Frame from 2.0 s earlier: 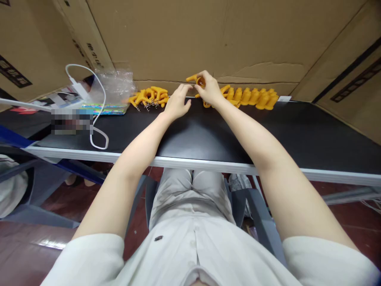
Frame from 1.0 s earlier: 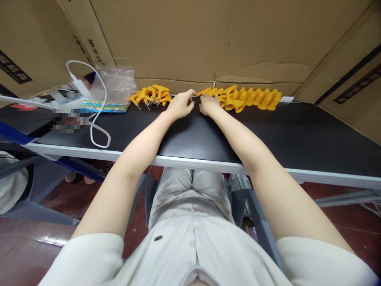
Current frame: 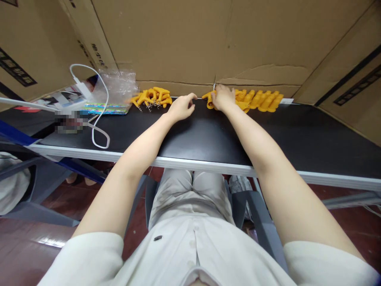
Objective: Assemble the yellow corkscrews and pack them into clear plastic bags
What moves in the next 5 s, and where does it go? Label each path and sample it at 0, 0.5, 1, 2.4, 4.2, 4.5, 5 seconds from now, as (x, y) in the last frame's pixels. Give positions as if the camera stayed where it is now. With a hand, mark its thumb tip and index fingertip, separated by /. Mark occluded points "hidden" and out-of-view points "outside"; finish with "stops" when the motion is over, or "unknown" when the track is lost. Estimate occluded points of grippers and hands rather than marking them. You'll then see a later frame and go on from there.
yellow T-handle corkscrew: hidden hidden hidden (161, 94) (160, 74) (159, 82) (170, 87)
yellow corkscrew sleeve: hidden hidden hidden (237, 118) (234, 118) (231, 118) (212, 102)
left hand: (191, 107)/(197, 102) (191, 108)/(197, 103) (192, 108)/(197, 103) (172, 107)/(171, 97) (168, 90)/(158, 77) (176, 90)/(170, 82) (178, 84)/(177, 87)
right hand: (213, 92)/(213, 90) (238, 100)/(238, 96) (242, 100)/(243, 94) (230, 119)/(236, 119) (224, 121)/(233, 118) (222, 122)/(229, 115) (214, 109)/(213, 102)

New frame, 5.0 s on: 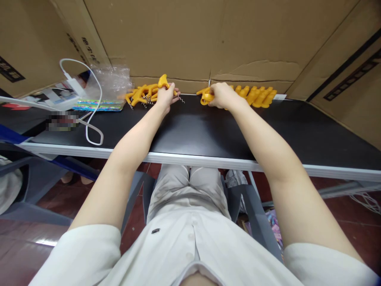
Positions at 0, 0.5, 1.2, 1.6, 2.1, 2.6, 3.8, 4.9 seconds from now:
yellow T-handle corkscrew: (165, 83) (172, 83) (184, 90) (188, 100) (188, 100) (186, 97) (186, 96) (188, 101)
yellow corkscrew sleeve: (208, 98) (203, 103) (202, 104) (204, 103) (204, 101) (204, 95) (204, 95) (204, 100)
left hand: (173, 80)/(173, 83) (173, 71)/(177, 76) (182, 76)/(188, 82) (189, 94)/(187, 88) (184, 106)/(188, 95) (182, 104)/(185, 94) (183, 103)/(186, 94) (186, 106)/(187, 102)
right hand: (209, 105)/(209, 98) (203, 108)/(201, 104) (198, 109)/(200, 105) (200, 108)/(201, 104) (201, 105)/(200, 98) (198, 99)/(202, 90) (202, 81)/(205, 99) (200, 103)/(201, 99)

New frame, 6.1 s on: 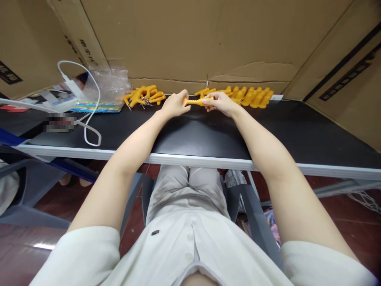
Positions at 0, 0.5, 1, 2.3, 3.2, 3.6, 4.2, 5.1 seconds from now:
yellow T-handle corkscrew: (189, 102) (188, 102) (187, 102) (191, 102) (188, 97) (204, 86) (197, 91) (199, 91)
yellow corkscrew sleeve: (205, 102) (204, 102) (203, 103) (205, 103) (207, 97) (221, 85) (197, 99) hidden
left hand: (187, 108)/(188, 99) (187, 109)/(187, 101) (186, 108)/(186, 101) (189, 109)/(189, 98) (187, 104)/(188, 86) (185, 102)/(187, 103) (185, 102)/(187, 104) (185, 104)/(187, 106)
right hand: (194, 102)/(203, 101) (193, 103)/(203, 103) (192, 103)/(203, 104) (200, 94)/(204, 101) (206, 88)/(208, 91) (221, 69)/(221, 80) (192, 101)/(191, 98) (192, 102)/(195, 97)

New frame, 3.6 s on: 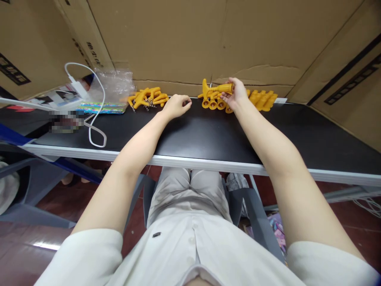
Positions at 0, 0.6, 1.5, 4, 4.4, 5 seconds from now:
yellow T-handle corkscrew: (208, 89) (199, 94) stops
yellow corkscrew sleeve: (225, 88) (198, 101) hidden (204, 101) stops
yellow corkscrew sleeve: hidden hidden hidden (251, 111) (250, 97) (212, 109)
right hand: (225, 72)/(225, 83) (195, 103)/(194, 100) (196, 104)/(198, 100) (246, 117)/(255, 116) (248, 103)/(253, 95) (208, 115)/(209, 108)

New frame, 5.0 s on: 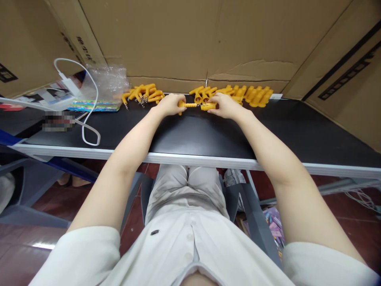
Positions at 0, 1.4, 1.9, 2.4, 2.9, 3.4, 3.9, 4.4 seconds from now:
left hand: (184, 108)/(184, 104) (184, 106)/(185, 102) (183, 107)/(184, 103) (184, 105)/(185, 100) stops
right hand: (204, 112)/(205, 105) (200, 102)/(207, 99) (201, 99)/(208, 100) (204, 90)/(208, 102) (207, 95)/(206, 106) (202, 99)/(207, 106) (204, 106)/(210, 102) (202, 97)/(211, 101)

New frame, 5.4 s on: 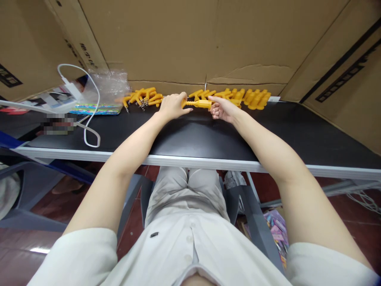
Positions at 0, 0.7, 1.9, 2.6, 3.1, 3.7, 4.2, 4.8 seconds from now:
yellow T-handle corkscrew: (188, 103) (189, 102) (191, 100) (188, 99) (188, 103) (190, 102) (188, 95) (188, 85)
yellow corkscrew sleeve: (204, 103) (205, 103) (206, 102) (206, 102) (205, 104) (207, 103) (206, 95) (189, 95)
left hand: (189, 110)/(185, 100) (189, 109)/(186, 99) (187, 105)/(186, 96) (185, 106)/(190, 89) (187, 108)/(189, 100) (188, 107)/(189, 100) (187, 100)/(191, 84) (177, 94)/(180, 87)
right hand: (204, 96)/(211, 104) (203, 92)/(208, 105) (207, 92)/(209, 104) (210, 97)/(209, 98) (206, 95)/(207, 100) (206, 90)/(206, 99) (206, 84)/(209, 91) (184, 97)/(183, 93)

